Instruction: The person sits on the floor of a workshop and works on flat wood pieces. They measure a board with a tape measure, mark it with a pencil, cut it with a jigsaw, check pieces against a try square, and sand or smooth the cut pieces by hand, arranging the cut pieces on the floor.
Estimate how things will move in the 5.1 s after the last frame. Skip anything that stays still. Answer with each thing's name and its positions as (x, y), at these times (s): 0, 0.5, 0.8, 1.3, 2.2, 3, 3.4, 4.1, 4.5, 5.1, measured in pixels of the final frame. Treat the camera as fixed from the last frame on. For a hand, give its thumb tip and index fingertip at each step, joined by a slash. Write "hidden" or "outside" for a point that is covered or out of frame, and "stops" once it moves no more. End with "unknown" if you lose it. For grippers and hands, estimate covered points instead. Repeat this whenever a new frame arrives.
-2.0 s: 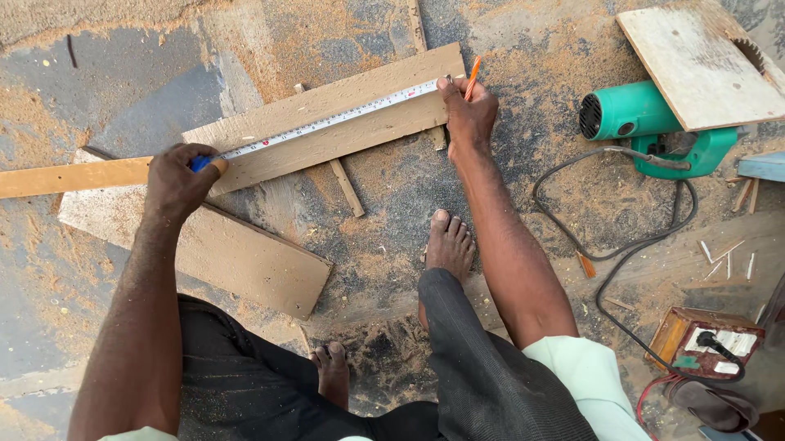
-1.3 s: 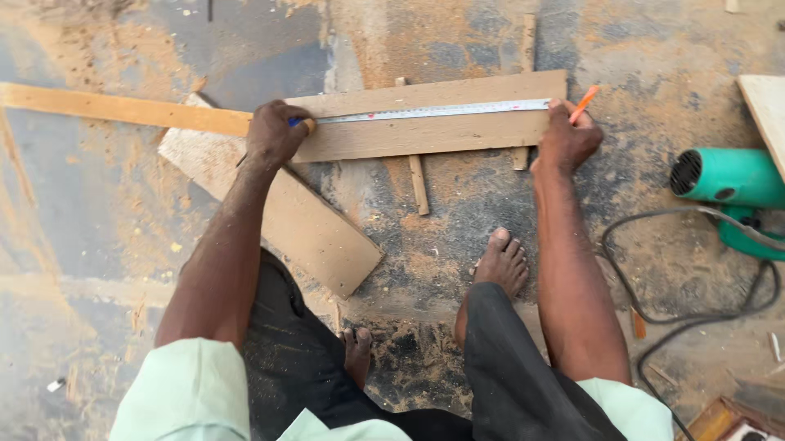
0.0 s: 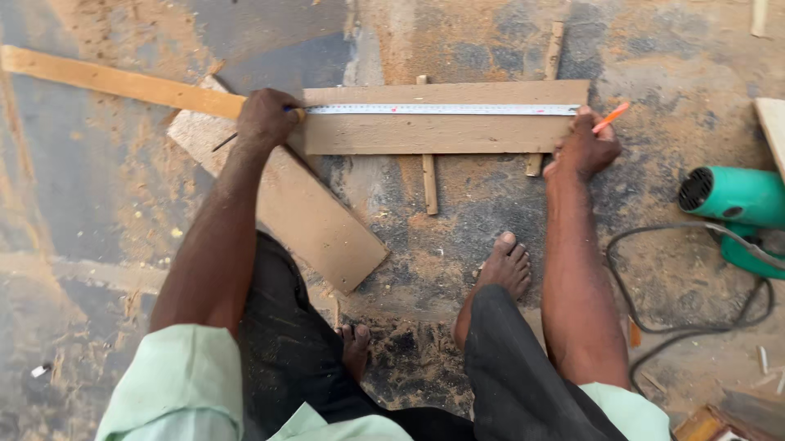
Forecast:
blue tape measure: (292, 109) (284, 145) (351, 213) (412, 272) stops
orange pencil: (611, 118) (626, 201) (585, 370) (629, 429) (548, 368) stops
dark metal try square: hidden hidden (575, 423) (576, 387) (565, 173) (562, 182) (551, 177) stops
green power saw with wooden base: (742, 198) (742, 198) (742, 198) (742, 198) (742, 198) outside (771, 274) (660, 255) (654, 246) (681, 272)
left hand: (307, 103)/(306, 94) (296, 145)/(292, 134) (362, 220)/(351, 207) (483, 303)/(490, 294) (524, 115)/(535, 72) (553, 134)/(512, 100) (540, 133)/(508, 102) (539, 136)/(512, 100) (547, 128)/(521, 93) (550, 125)/(523, 86)
right hand: (589, 91)/(585, 94) (612, 162)/(601, 154) (569, 353)/(566, 351) (596, 415)/(600, 420) (563, 370)/(566, 366) (784, 292)/(756, 268) (708, 289)/(753, 261) (615, 297)/(651, 269) (630, 276)/(667, 249) (656, 307)/(699, 284)

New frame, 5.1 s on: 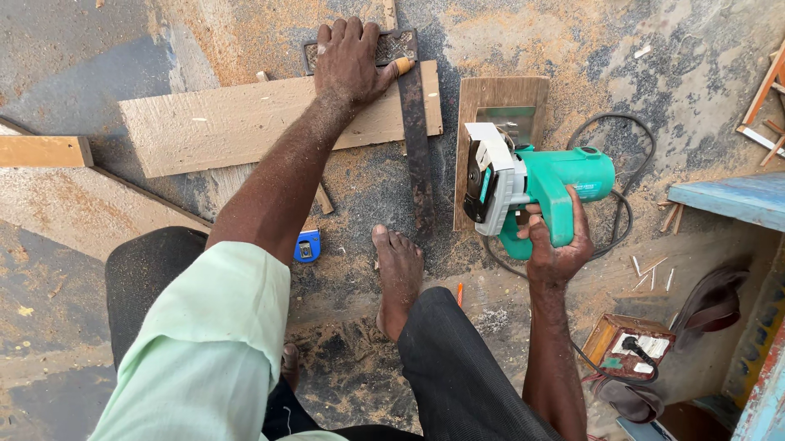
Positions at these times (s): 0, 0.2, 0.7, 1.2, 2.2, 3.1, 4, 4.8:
light brown wooden board: (272, 120) (272, 120) (272, 120) (272, 120) (272, 120) (291, 123) (296, 153) (300, 215)
dark metal try square: (413, 113) (414, 111) (412, 110) (413, 114) (263, 173) (141, 197) stops
green power saw with wooden base: (530, 174) (506, 168) (496, 141) (497, 68) (635, 123) (633, 130) stops
left hand: (409, 64)/(373, 28) (407, 66)/(371, 33) (413, 69)/(376, 36) (413, 72)/(377, 43) (230, 143)/(178, 131) (287, 105)/(305, 94) (182, 127)/(240, 79) (27, 90)/(103, 132)
right hand: (535, 217)/(565, 185) (509, 212)/(536, 181) (507, 188)/(534, 153) (509, 117)/(537, 76) (656, 140)/(629, 128) (424, 127)/(436, 131) (402, 163)/(407, 139) (389, 207)/(388, 203)

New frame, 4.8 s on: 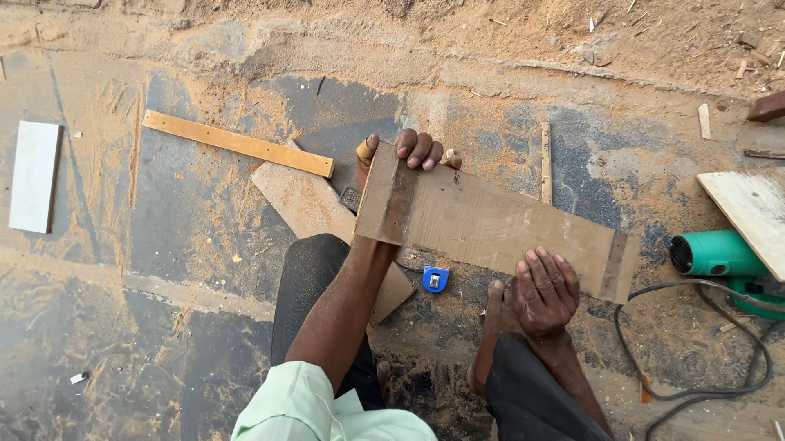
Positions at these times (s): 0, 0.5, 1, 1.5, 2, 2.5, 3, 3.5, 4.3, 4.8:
light brown wooden board: (493, 224) (549, 194) (540, 184) (535, 199) stops
blue tape measure: (435, 278) (435, 278) (435, 278) (443, 283) (497, 296) (647, 240) (632, 241) (639, 243) (704, 284) (672, 253)
thin wooden stick: (546, 165) (546, 165) (543, 204) (545, 166) stops
left hand: (372, 134)/(396, 159) (437, 192)/(431, 188) (440, 202)/(435, 206) (439, 301)/(420, 276) (471, 292)/(466, 293) (417, 198)/(411, 203) (461, 218)/(461, 201) (550, 277)/(559, 250) (539, 279)/(529, 269) (548, 280)/(536, 267)
right hand: (519, 269)/(520, 264) (564, 177)/(556, 163) (535, 234)/(549, 234) (516, 286)/(528, 281) (475, 306)/(476, 286) (609, 240)/(657, 232) (602, 240)/(636, 233) (604, 236)/(644, 223) (668, 269)/(701, 266) (642, 241)/(653, 239)

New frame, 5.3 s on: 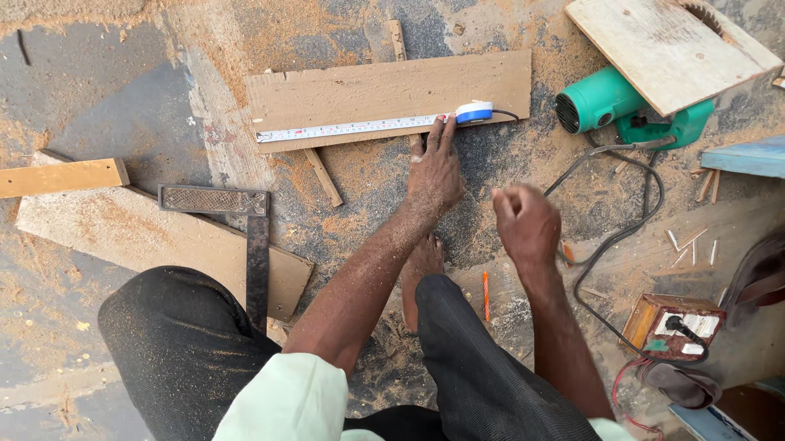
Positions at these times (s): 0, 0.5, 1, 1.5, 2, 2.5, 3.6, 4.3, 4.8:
blue tape measure: (473, 113) (468, 115) (463, 113) (457, 112) (426, 113) (456, 226) (495, 248) stops
orange pencil: (486, 296) (535, 223) (420, 117) (414, 114) (459, 114) (470, 224) (450, 214) (505, 284) (469, 273)
dark metal try square: (258, 239) (258, 239) (258, 239) (258, 239) (258, 239) (258, 239) (258, 239) (343, 140) (377, 120)
left hand: (456, 176)/(444, 151) (457, 176)/(446, 153) (469, 175)/(461, 128) (467, 178)/(462, 137) (459, 175)/(451, 151) (337, 136)/(328, 51) (280, 139)/(266, 107) (307, 97)/(294, 46) (347, 68)/(354, 40)
right hand: (499, 198)/(508, 202) (531, 227)/(526, 212) (400, 119)/(396, 111) (396, 118)/(395, 110) (441, 102)/(440, 83) (472, 244)/(459, 213) (436, 200)/(446, 188) (495, 266)/(487, 287) (496, 283)/(496, 288)

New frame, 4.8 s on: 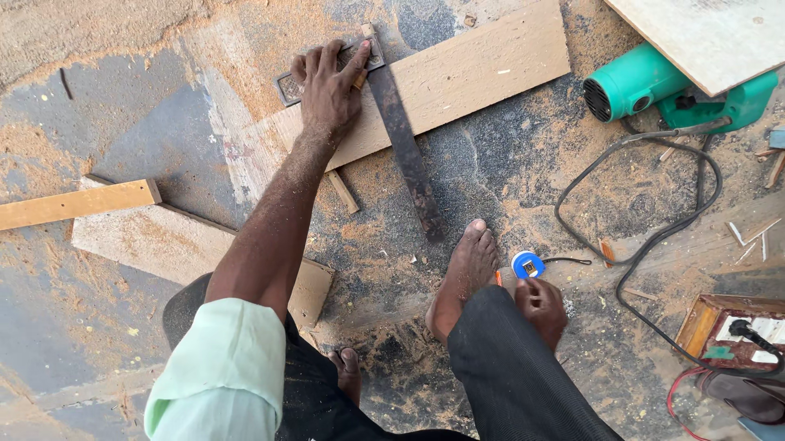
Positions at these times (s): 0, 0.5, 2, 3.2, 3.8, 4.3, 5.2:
short cut wood piece: hidden hidden hidden hidden (353, 118) (353, 118) (384, 145)
dark metal try square: (395, 120) (393, 113) (396, 112) (402, 122) (397, 117) (276, 183) (264, 155)
green power saw with wooden base: (682, 67) (682, 67) (503, 150) (476, 55) outside (701, 47) (684, 41)
left hand: (362, 69)/(367, 40) (376, 63)/(373, 34) (383, 76)/(374, 46) (385, 77)/(382, 53) (388, 73)/(381, 37) (260, 143)/(220, 107) (408, 215)/(349, 112)
right hand: (531, 283)/(531, 287) (752, 117)/(676, 129) (514, 200)/(538, 152) (484, 93)/(506, 39) (724, 2)/outside (735, 78)/(696, 74) (376, 232)/(396, 139)

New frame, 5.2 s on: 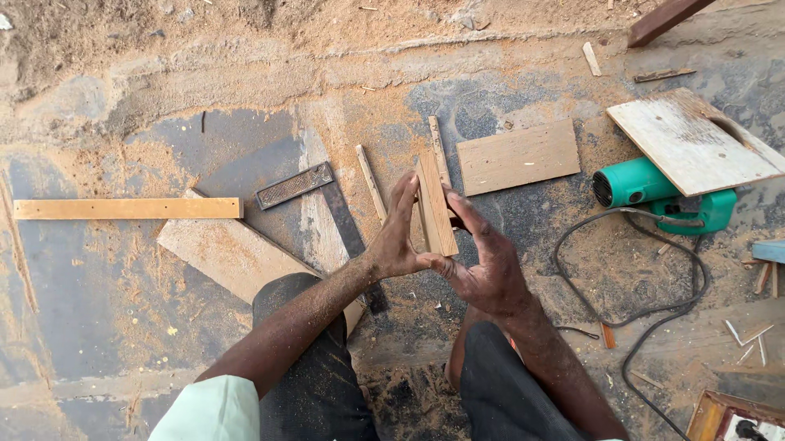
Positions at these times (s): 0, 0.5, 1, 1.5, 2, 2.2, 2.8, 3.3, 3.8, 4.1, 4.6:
light brown wooden board: (518, 157) (518, 157) (518, 157) (518, 157) (518, 157) (516, 151) (416, 164) (423, 165) (416, 159) stops
short cut wood piece: (434, 206) (436, 199) (270, 194) (207, 306) (177, 319) stops
blue tape measure: (537, 330) (537, 330) (537, 330) (537, 330) (537, 330) (537, 330) (537, 330) (522, 334) (491, 278) (467, 228) (477, 171)
left hand: (443, 266)/(411, 178) (448, 257)/(411, 172) (237, 184)/(235, 175) (190, 310)/(162, 306) (202, 331)/(188, 316) (237, 254)/(233, 240) (346, 217)/(337, 205) (375, 178)/(363, 162) (484, 257)/(488, 263) (457, 212)/(453, 213) (403, 155)/(396, 163)
right hand: (426, 264)/(455, 195) (438, 250)/(458, 223) (501, 211)/(503, 199) (518, 260)/(531, 237) (540, 231)/(547, 174) (537, 204)/(516, 138) (431, 209)/(401, 162) (508, 344)/(537, 314) (483, 279)/(504, 274) (460, 219)/(472, 206) (472, 150)/(484, 136)

